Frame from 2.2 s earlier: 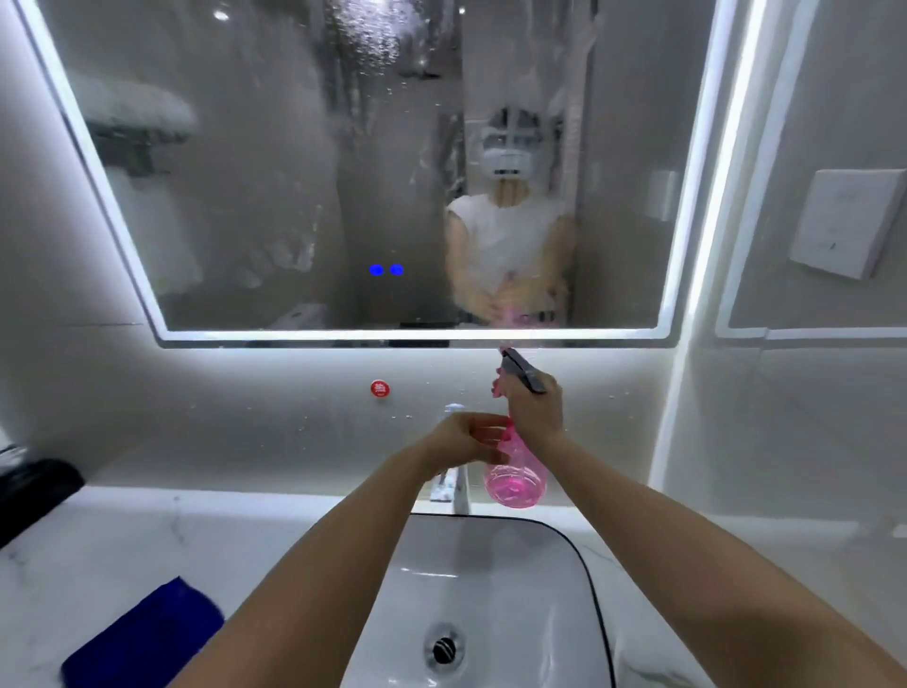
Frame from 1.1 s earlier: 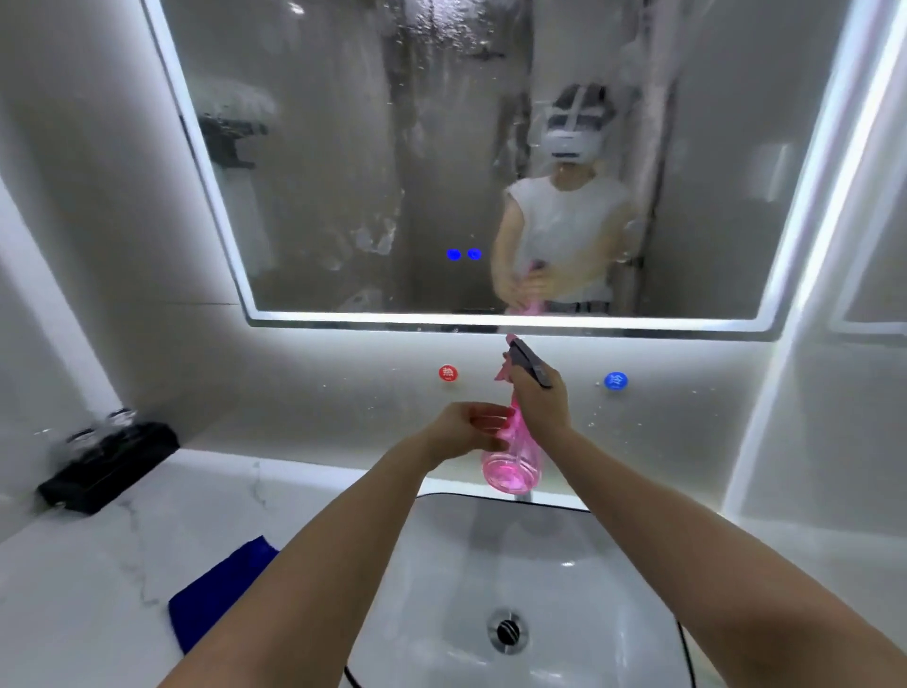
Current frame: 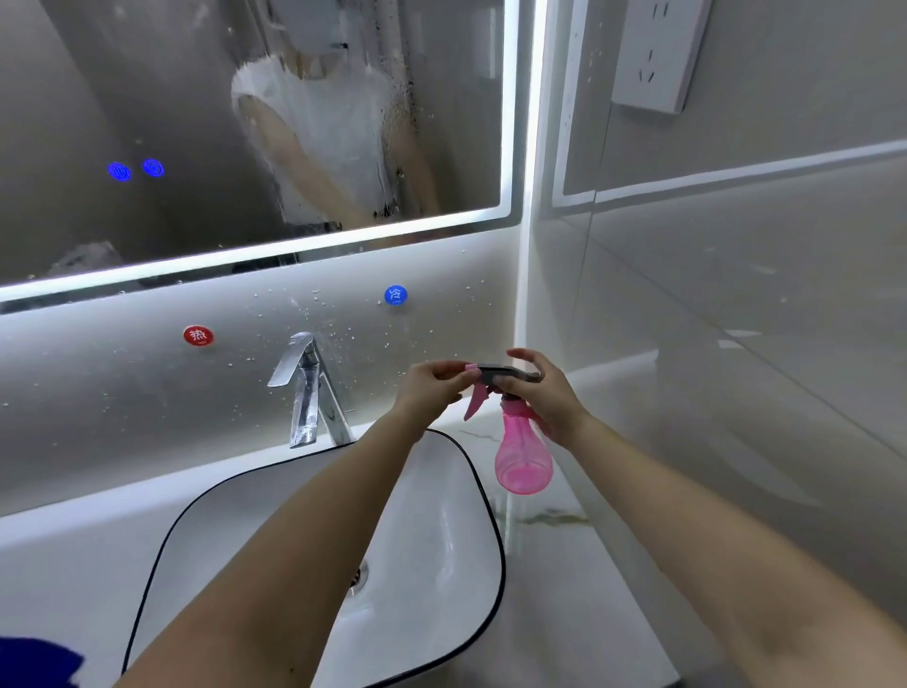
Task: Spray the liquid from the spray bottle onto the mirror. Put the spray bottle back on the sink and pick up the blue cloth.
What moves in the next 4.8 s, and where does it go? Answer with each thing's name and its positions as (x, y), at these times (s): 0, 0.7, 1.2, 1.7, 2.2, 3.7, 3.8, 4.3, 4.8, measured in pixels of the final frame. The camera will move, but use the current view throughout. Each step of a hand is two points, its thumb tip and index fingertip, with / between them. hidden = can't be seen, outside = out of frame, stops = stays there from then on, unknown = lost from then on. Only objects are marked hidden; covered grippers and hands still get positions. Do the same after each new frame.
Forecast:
pink spray bottle: (519, 438) (489, 430) (476, 420) (476, 394) (463, 433) hidden hidden hidden hidden
left hand: (477, 372)/(477, 366) (452, 362)/(453, 349) (439, 346)/(438, 351) (443, 352)/(426, 333) (424, 414)/(417, 399) outside outside outside outside
right hand: (492, 384)/(501, 358) (469, 373)/(468, 358) (458, 362)/(457, 348) (462, 355)/(462, 342) (457, 409)/(451, 397) outside outside outside outside

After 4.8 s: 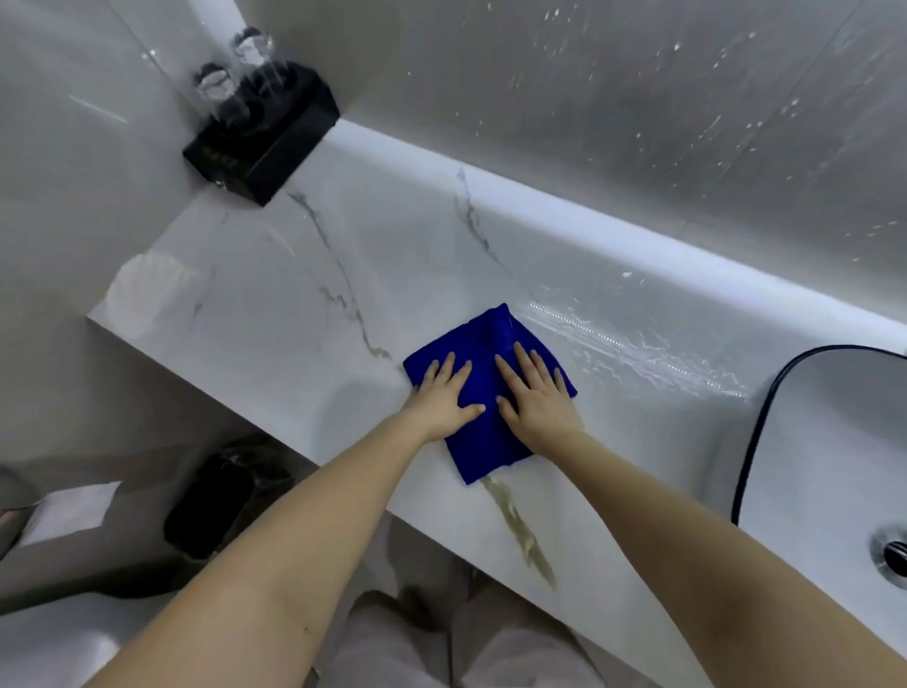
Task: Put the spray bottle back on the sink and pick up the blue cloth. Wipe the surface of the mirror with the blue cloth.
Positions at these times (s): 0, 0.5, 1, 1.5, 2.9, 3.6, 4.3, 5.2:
blue cloth: (488, 392) (486, 398) (482, 401) (481, 402) outside hidden hidden hidden
left hand: (484, 404)/(466, 354) (471, 378)/(465, 353) (493, 329)/(492, 299) (495, 331)/(499, 330) unknown
right hand: (499, 394)/(500, 352) (505, 381)/(498, 351) (501, 359)/(538, 315) (502, 356)/(518, 345) unknown

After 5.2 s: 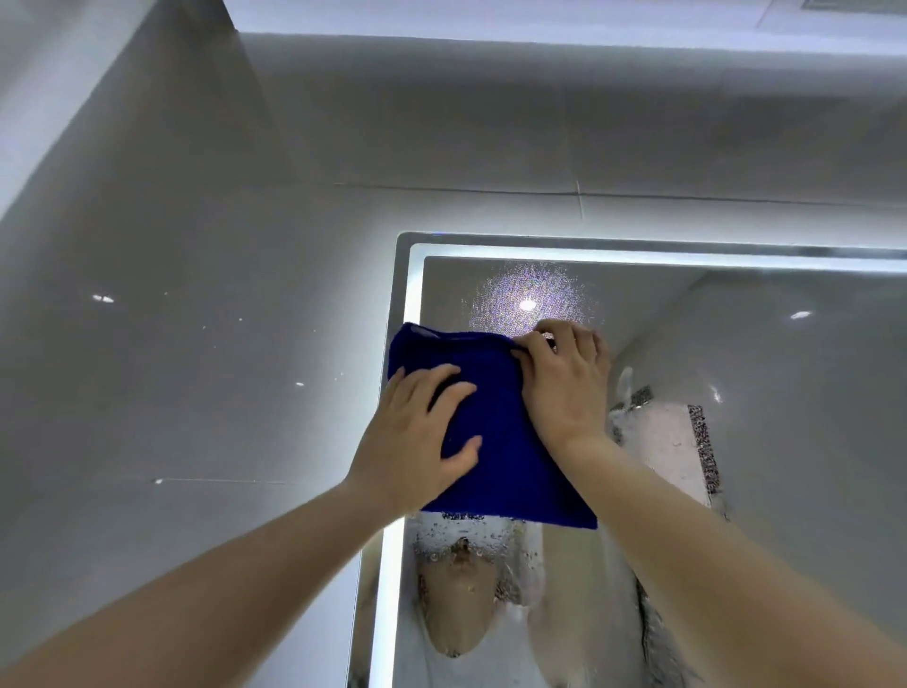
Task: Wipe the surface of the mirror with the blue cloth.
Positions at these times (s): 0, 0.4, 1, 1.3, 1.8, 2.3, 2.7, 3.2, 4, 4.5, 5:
blue cloth: (489, 427) (493, 429) (484, 423) (481, 419) (483, 343) (478, 304) (493, 281) (573, 284) (756, 303) (763, 312) (813, 307)
left hand: (474, 435)/(467, 394) (484, 440)/(478, 369) (436, 437)/(426, 328) (434, 436)/(415, 333) (410, 368)/(391, 307) (448, 356)/(413, 298) (448, 291)/(396, 236) (449, 295)/(422, 242) (626, 326)/(600, 277) (635, 334)/(600, 280) (743, 288)/(716, 240)
right hand: (522, 347)/(521, 345) (507, 361)/(494, 354) (429, 430)/(423, 392) (424, 426)/(419, 371) (425, 330)/(427, 288) (425, 288)/(430, 250) (440, 270)/(438, 232) (530, 263)/(531, 230) (711, 277)/(709, 244) (723, 289)/(718, 257) (791, 282)/(777, 249)

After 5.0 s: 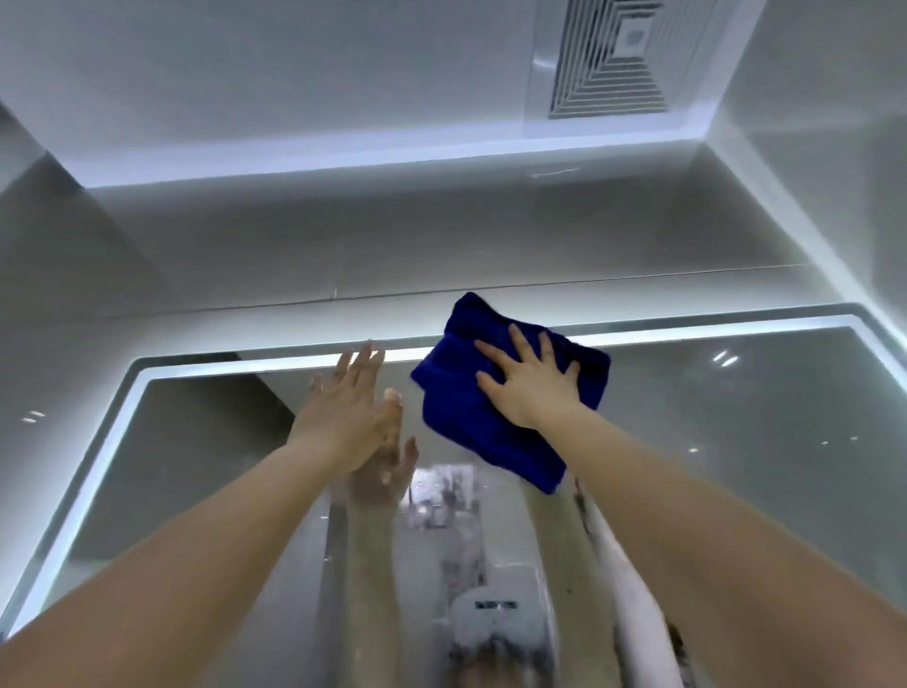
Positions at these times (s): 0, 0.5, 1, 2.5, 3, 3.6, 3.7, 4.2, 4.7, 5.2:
blue cloth: (513, 390) (746, 366) (741, 365) (838, 359) (852, 373) outside outside outside (658, 477) (458, 488)
left hand: (395, 388)/(381, 342) (664, 417)/(626, 367) (574, 435)/(530, 377) (757, 392)/(726, 347) (786, 410)/(745, 362) (821, 481)/(756, 422) (837, 511)/(774, 445) (685, 503)/(638, 430) (544, 469)/(507, 414) (313, 515)/(286, 459)
right hand: (479, 370)/(479, 337) (705, 339)/(698, 309) (697, 342)/(696, 312) (798, 341)/(786, 308) (819, 355)/(801, 325) (888, 470)/(865, 418) (904, 490)/(877, 437) (845, 485)/(853, 434) (598, 464)/(601, 410) (393, 485)/(408, 428)

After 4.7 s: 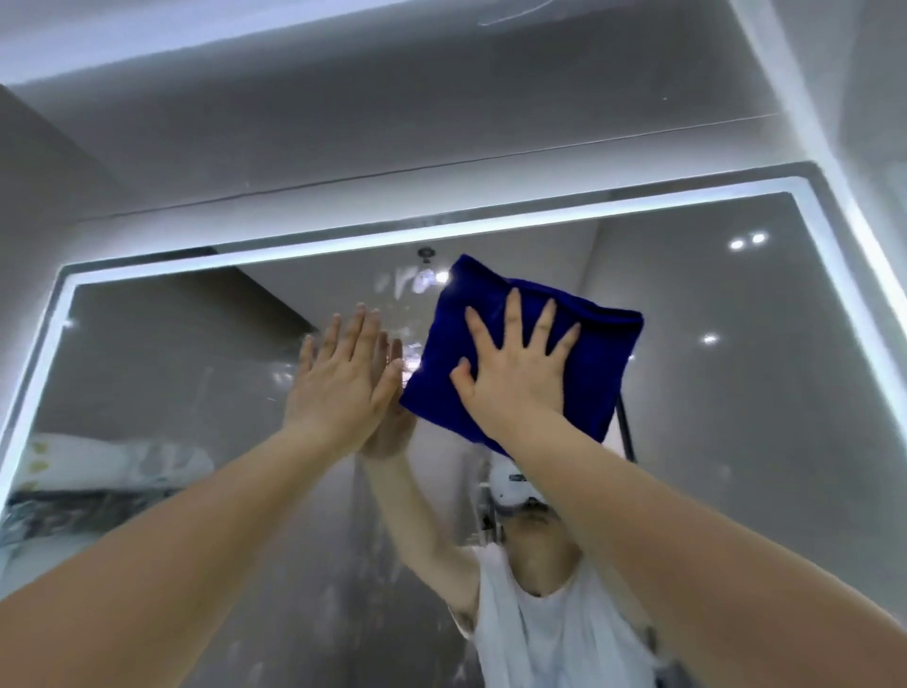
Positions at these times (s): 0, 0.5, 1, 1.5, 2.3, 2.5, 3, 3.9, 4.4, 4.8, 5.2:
blue cloth: (522, 360) (337, 375) (198, 382) (177, 380) (58, 383) (45, 420) (22, 522) (228, 471) (360, 464) (460, 459) (457, 459)
left hand: (398, 356)/(372, 305) (195, 399)/(171, 353) (79, 431)/(92, 388) outside outside outside outside (78, 494)/(84, 435) (239, 484)/(235, 421) (278, 495)/(288, 433) (332, 499)/(330, 438)
right hand: (460, 350)/(474, 297) (271, 373)/(289, 322) (131, 376)/(161, 327) (111, 379)/(134, 332) (3, 394)/(21, 351) outside/(12, 387) outside (192, 479)/(204, 427) (326, 470)/(328, 414) (422, 464)/(422, 408) (420, 462)/(419, 405)

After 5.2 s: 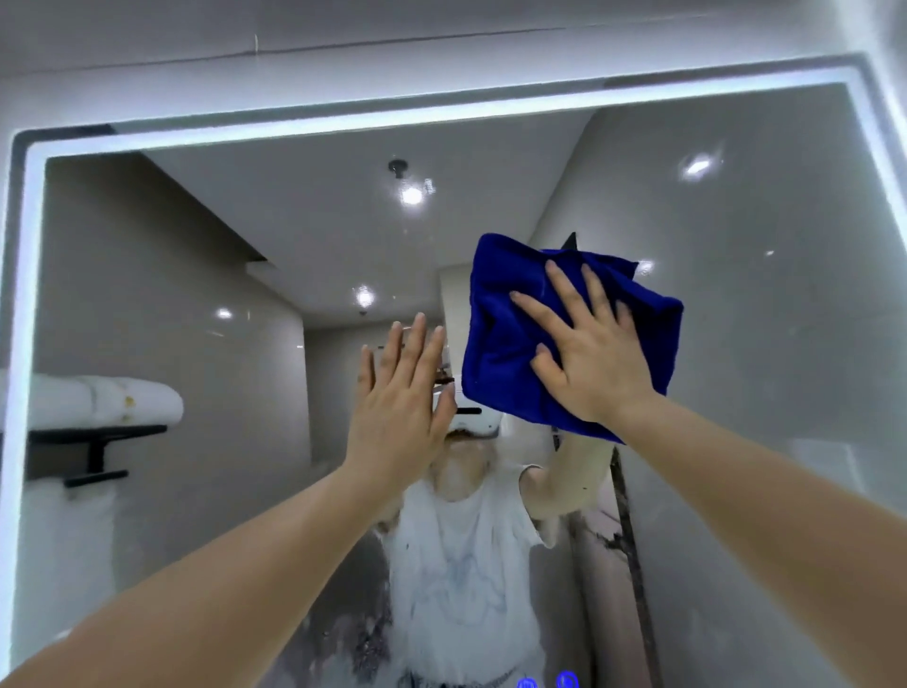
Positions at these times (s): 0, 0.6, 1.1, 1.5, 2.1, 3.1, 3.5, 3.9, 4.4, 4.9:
blue cloth: (570, 336) (722, 324) (906, 300) (906, 309) outside (584, 433) (436, 436) (319, 455) (271, 463) (266, 466)
left hand: (452, 380)/(435, 324) (597, 352)/(578, 297) (787, 348)/(768, 292) (783, 351)/(768, 295) (763, 452)/(727, 388) (414, 477)/(380, 406) (258, 499)/(231, 421) (95, 564)/(70, 478) (68, 542)/(38, 469) (60, 567)/(57, 494)
right hand: (534, 341)/(520, 289) (692, 331)/(661, 285) (890, 304)/(853, 254) (888, 318)/(860, 265) (885, 420)/(867, 364) (528, 452)/(522, 389) (367, 460)/(370, 393) (239, 480)/(245, 412) (197, 497)/(193, 435) (195, 498)/(193, 436)

